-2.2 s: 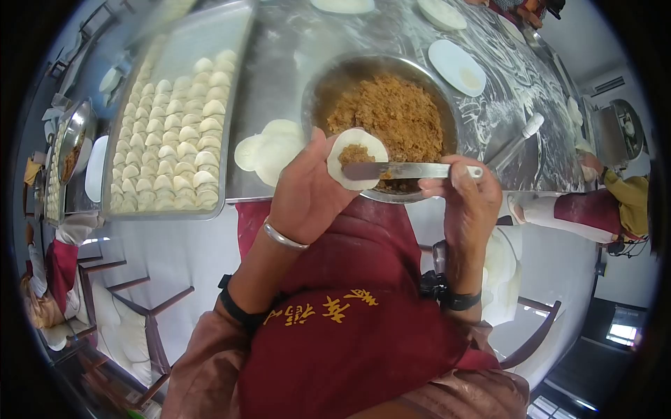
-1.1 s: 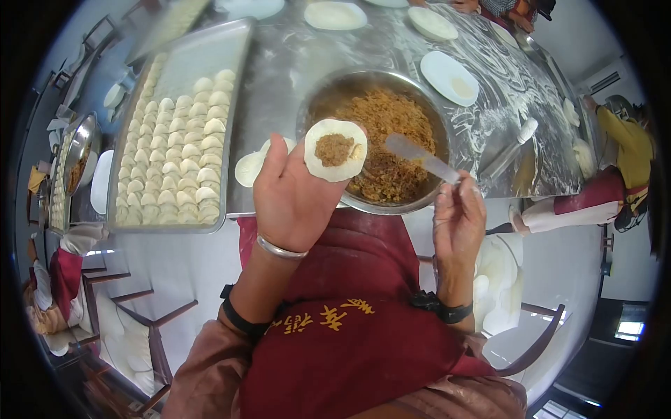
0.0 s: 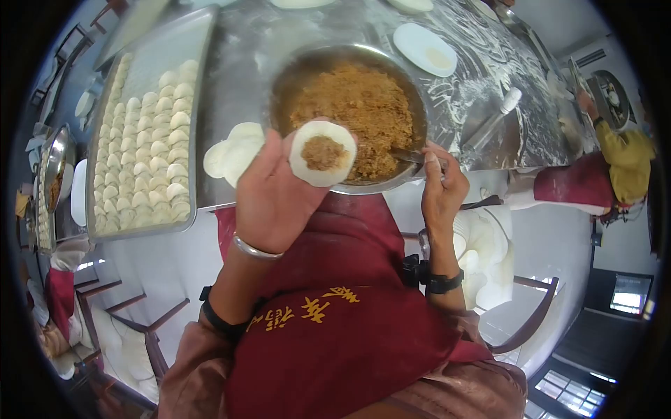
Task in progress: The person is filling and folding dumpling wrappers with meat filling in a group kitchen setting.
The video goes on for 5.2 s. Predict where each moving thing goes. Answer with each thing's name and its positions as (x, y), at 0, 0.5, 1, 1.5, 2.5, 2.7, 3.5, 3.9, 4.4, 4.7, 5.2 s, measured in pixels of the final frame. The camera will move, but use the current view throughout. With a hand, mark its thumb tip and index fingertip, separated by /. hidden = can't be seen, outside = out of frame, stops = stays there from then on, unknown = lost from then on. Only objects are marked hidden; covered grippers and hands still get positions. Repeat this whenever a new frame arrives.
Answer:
dumpling wrapper with filling: (323, 153) (338, 168) (331, 172) (339, 170) (321, 135) (324, 137) (327, 151) (319, 162) stops
left hand: (264, 129)/(324, 122) (279, 135)/(344, 134) (270, 141)/(331, 136) (310, 170)/(339, 142) (310, 140)/(311, 114) (316, 143)/(317, 119) (323, 157)/(325, 128) (328, 166)/(329, 145) (329, 160)/(328, 138) stops
right hand: (433, 153)/(429, 149) (358, 191)/(375, 131) (345, 188)/(353, 130) (334, 179)/(345, 121) (332, 151)/(341, 120) (335, 149)/(346, 128) (337, 156)/(340, 135) (344, 163)/(343, 150) (337, 155)/(336, 138) stops

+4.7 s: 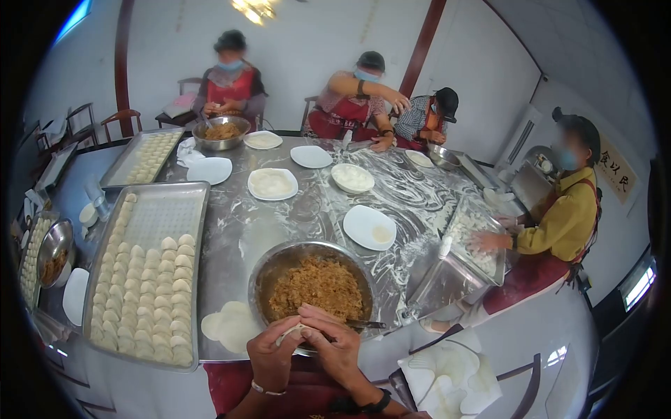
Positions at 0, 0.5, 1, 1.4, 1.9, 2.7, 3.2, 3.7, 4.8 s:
dumpling wrapper with filling: (291, 333) (293, 335) (286, 336) (276, 342) (284, 344) (260, 320) (260, 329) (262, 335) (273, 348)
left hand: (300, 334)/(299, 320) (301, 334)/(300, 322) (291, 340)/(285, 316) (282, 344)/(276, 319) (286, 345)/(287, 322) (265, 332)/(261, 309) (264, 336)/(255, 311) (267, 341)/(258, 315) (271, 347)/(257, 314)
right hand: (305, 330)/(303, 319) (306, 332)/(303, 321) (296, 337)/(289, 317) (285, 340)/(279, 329) (287, 339)/(285, 334) (271, 322)/(268, 312) (270, 329)/(269, 320) (269, 337)/(263, 323) (270, 344)/(264, 337)

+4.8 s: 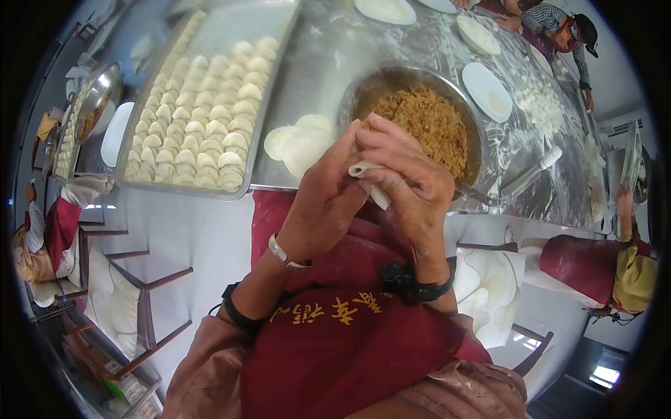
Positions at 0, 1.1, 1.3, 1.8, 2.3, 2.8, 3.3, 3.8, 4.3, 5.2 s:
dumpling wrapper with filling: (369, 182) (386, 214) (389, 190) (378, 174) (372, 172) (376, 177) (380, 176) (376, 188) (374, 210) (383, 205)
left hand: (367, 179)/(357, 128) (384, 198)/(385, 149) (385, 195)/(388, 156) (384, 178)/(386, 153) (380, 181)/(381, 148) (363, 156)/(387, 138) (367, 158)/(391, 137) (351, 156)/(393, 154) (355, 160)/(396, 164) (362, 162)/(398, 170)
right hand: (369, 174)/(363, 162) (375, 198)/(377, 183) (373, 190)/(373, 172) (373, 180)/(371, 155) (370, 174)/(372, 133) (374, 173)/(376, 127) (395, 164)/(398, 146) (388, 181)/(383, 165) (382, 208)/(378, 198) (380, 187)/(374, 174)

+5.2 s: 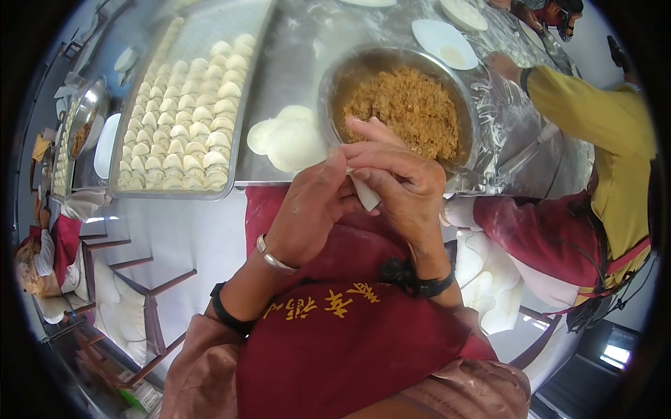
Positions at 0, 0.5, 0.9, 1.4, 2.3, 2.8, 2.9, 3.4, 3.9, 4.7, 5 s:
dumpling wrapper with filling: (364, 192) (364, 202) (357, 164) (354, 156) (229, 70) (201, 54) (204, 54) (207, 58) (192, 60) stops
left hand: (330, 148)/(375, 153) (331, 152)/(375, 162) (320, 148)/(365, 142) (326, 138)/(355, 127) (181, 47)/(183, 33) (197, 50)/(204, 43) (199, 51)/(208, 45) (202, 55)/(212, 51) (155, 62)/(148, 53) (177, 176)/(189, 178) (184, 180)/(193, 179)
right hand: (356, 173)/(349, 160) (348, 185)/(342, 171) (352, 171)/(351, 138) (353, 148)/(359, 105) (421, 138)/(414, 123) (401, 128)/(396, 118) (400, 127)/(393, 116) (396, 129)/(388, 116) (369, 138)/(357, 123) (291, 189)/(278, 182) (276, 198)/(262, 190)

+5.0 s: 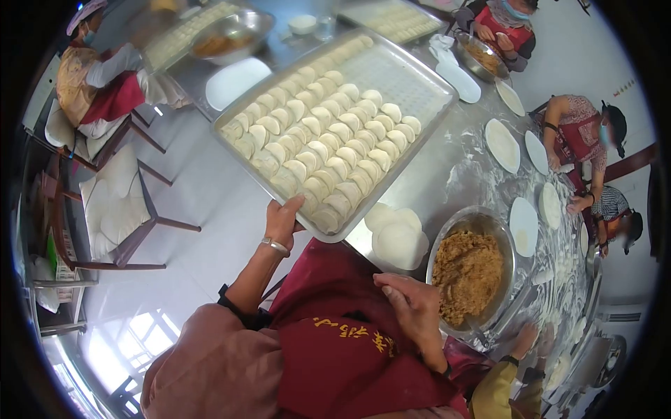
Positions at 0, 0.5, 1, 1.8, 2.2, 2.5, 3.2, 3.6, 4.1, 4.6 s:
large metal tray of dumplings: (338, 130) (328, 158) (299, 191) (310, 168) (357, 170) (388, 177) (429, 191) (417, 176) (391, 165) (346, 139)
left hand: (301, 196)/(302, 196) (279, 237)/(279, 231) (222, 280)/(222, 267) (163, 262)/(164, 241) (137, 177)/(168, 170) (134, 124)/(185, 106) (316, 106)/(338, 97) (327, 79)/(340, 79) (309, 82)/(335, 95) (250, 189)/(278, 182)
right hand: (386, 287)/(382, 276) (412, 242)/(404, 237) (419, 121)/(423, 120) (463, 151)/(455, 142) (523, 211)/(512, 201) (532, 273)/(525, 261) (486, 311)/(485, 299) (443, 270)/(452, 254) (383, 238)/(378, 227) (276, 199)/(270, 193)

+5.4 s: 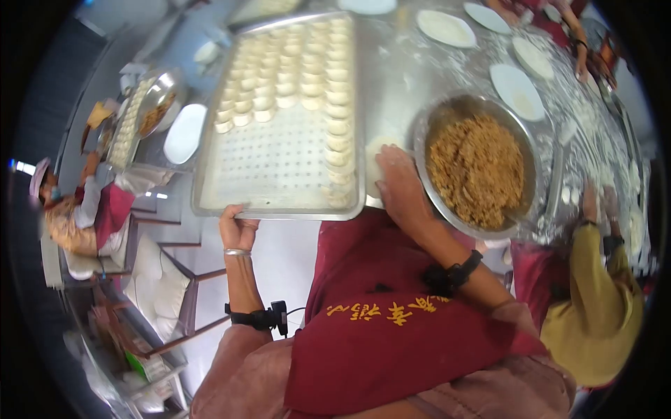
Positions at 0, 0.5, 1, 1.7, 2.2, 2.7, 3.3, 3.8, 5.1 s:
large metal tray of dumplings: (286, 117) (280, 130) (285, 135) (287, 131) (294, 125) (286, 125) (286, 138) (291, 130) (287, 127)
left hand: (240, 204)/(242, 189) (236, 213)/(241, 199) (251, 212)/(253, 205) (248, 213)/(252, 209) (255, 214)/(260, 208) (245, 210)/(250, 206) stops
right hand: (381, 181)/(380, 159) (369, 179)/(365, 155) (381, 216)/(375, 193) (455, 178)/(444, 166) (419, 313)/(398, 295) (442, 258)/(429, 245) (415, 288)/(406, 272) (489, 227)/(461, 228) (377, 184)/(380, 159)

